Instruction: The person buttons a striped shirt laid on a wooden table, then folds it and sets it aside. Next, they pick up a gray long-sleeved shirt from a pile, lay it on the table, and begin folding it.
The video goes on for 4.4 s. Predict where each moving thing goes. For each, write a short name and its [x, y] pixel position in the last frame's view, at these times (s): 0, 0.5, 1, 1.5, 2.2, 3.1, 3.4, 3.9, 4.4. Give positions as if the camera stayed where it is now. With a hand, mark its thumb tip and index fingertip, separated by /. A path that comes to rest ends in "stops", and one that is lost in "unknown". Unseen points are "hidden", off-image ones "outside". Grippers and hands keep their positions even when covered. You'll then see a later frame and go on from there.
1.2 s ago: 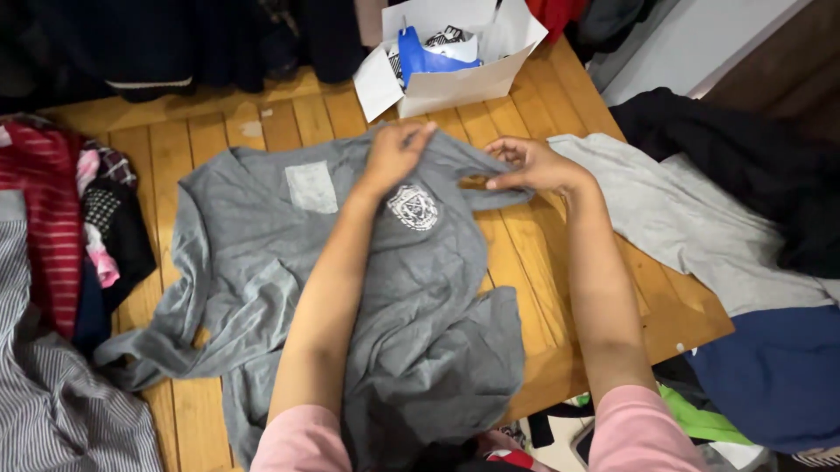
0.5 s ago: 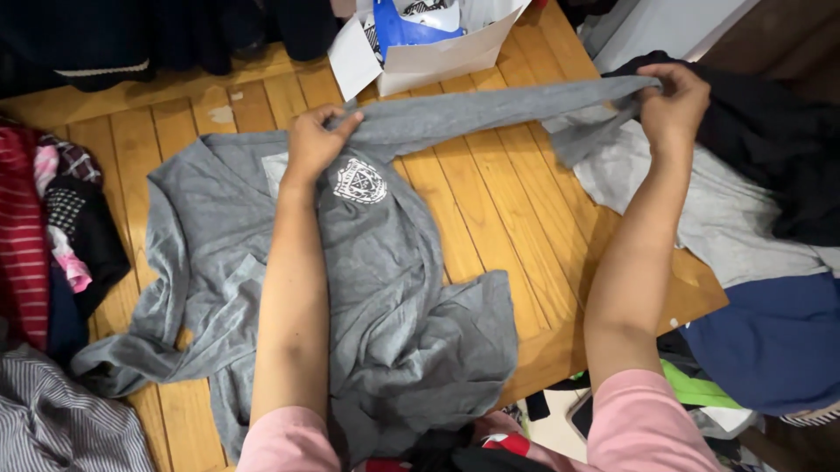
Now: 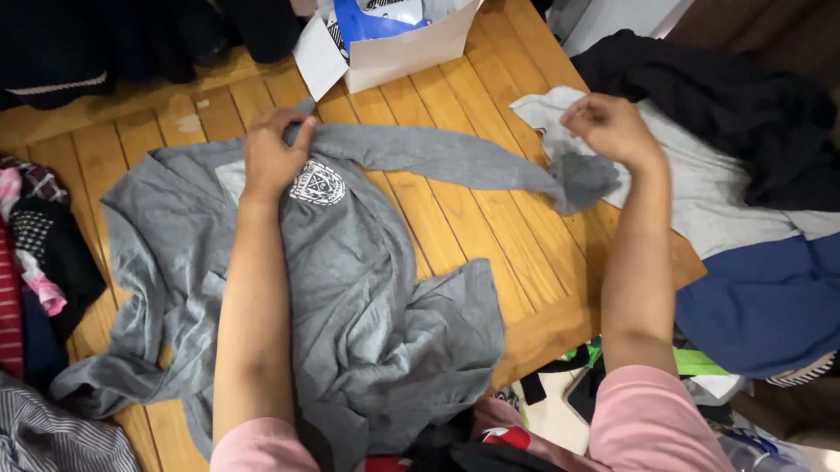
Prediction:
gray long-sleeved shirt: [304, 266] [310, 270] [325, 264] [328, 275] [343, 283] [346, 270] [342, 275] [347, 282] [348, 289]
left hand: [316, 115]/[310, 114] [289, 116]/[291, 111] [288, 114]/[291, 108] [140, 188]/[128, 170] [144, 189]/[144, 186] [236, 185]/[218, 166] [218, 186]/[208, 165] [228, 200]/[221, 178] [214, 195]/[215, 177]
right hand: [566, 124]/[561, 118] [479, 128]/[476, 95] [547, 123]/[559, 120] [355, 116]/[377, 91] [395, 131]/[394, 121] [318, 143]/[322, 121] [318, 154]/[325, 123] [324, 156]/[338, 123] [329, 163]/[346, 132]

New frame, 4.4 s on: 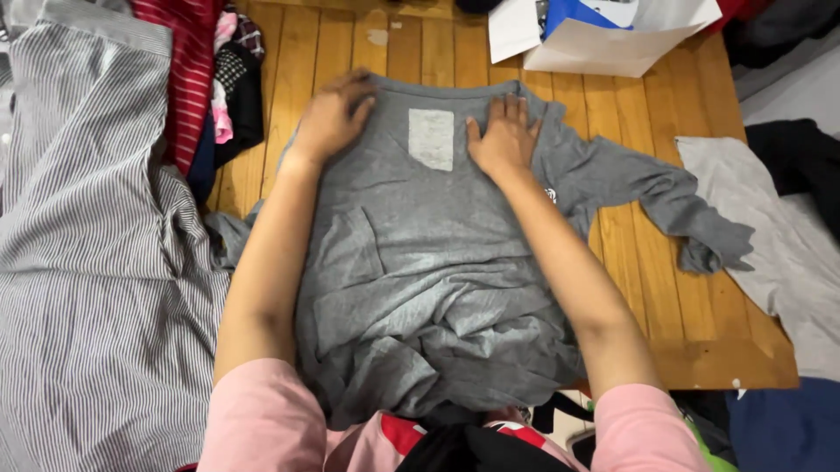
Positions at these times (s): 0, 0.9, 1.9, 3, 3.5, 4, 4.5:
gray long-sleeved shirt: [433, 239] [434, 230] [427, 229] [423, 229] [411, 227] [426, 221] [425, 221]
left hand: [371, 102]/[377, 88] [302, 149]/[277, 142] [221, 124]/[221, 125] outside outside unknown
right hand: [470, 120]/[496, 100] [337, 117]/[336, 93] [336, 121]/[336, 100] [335, 118]/[331, 98] [257, 149]/[251, 153] [311, 86]/[301, 92] [305, 103]/[295, 93]

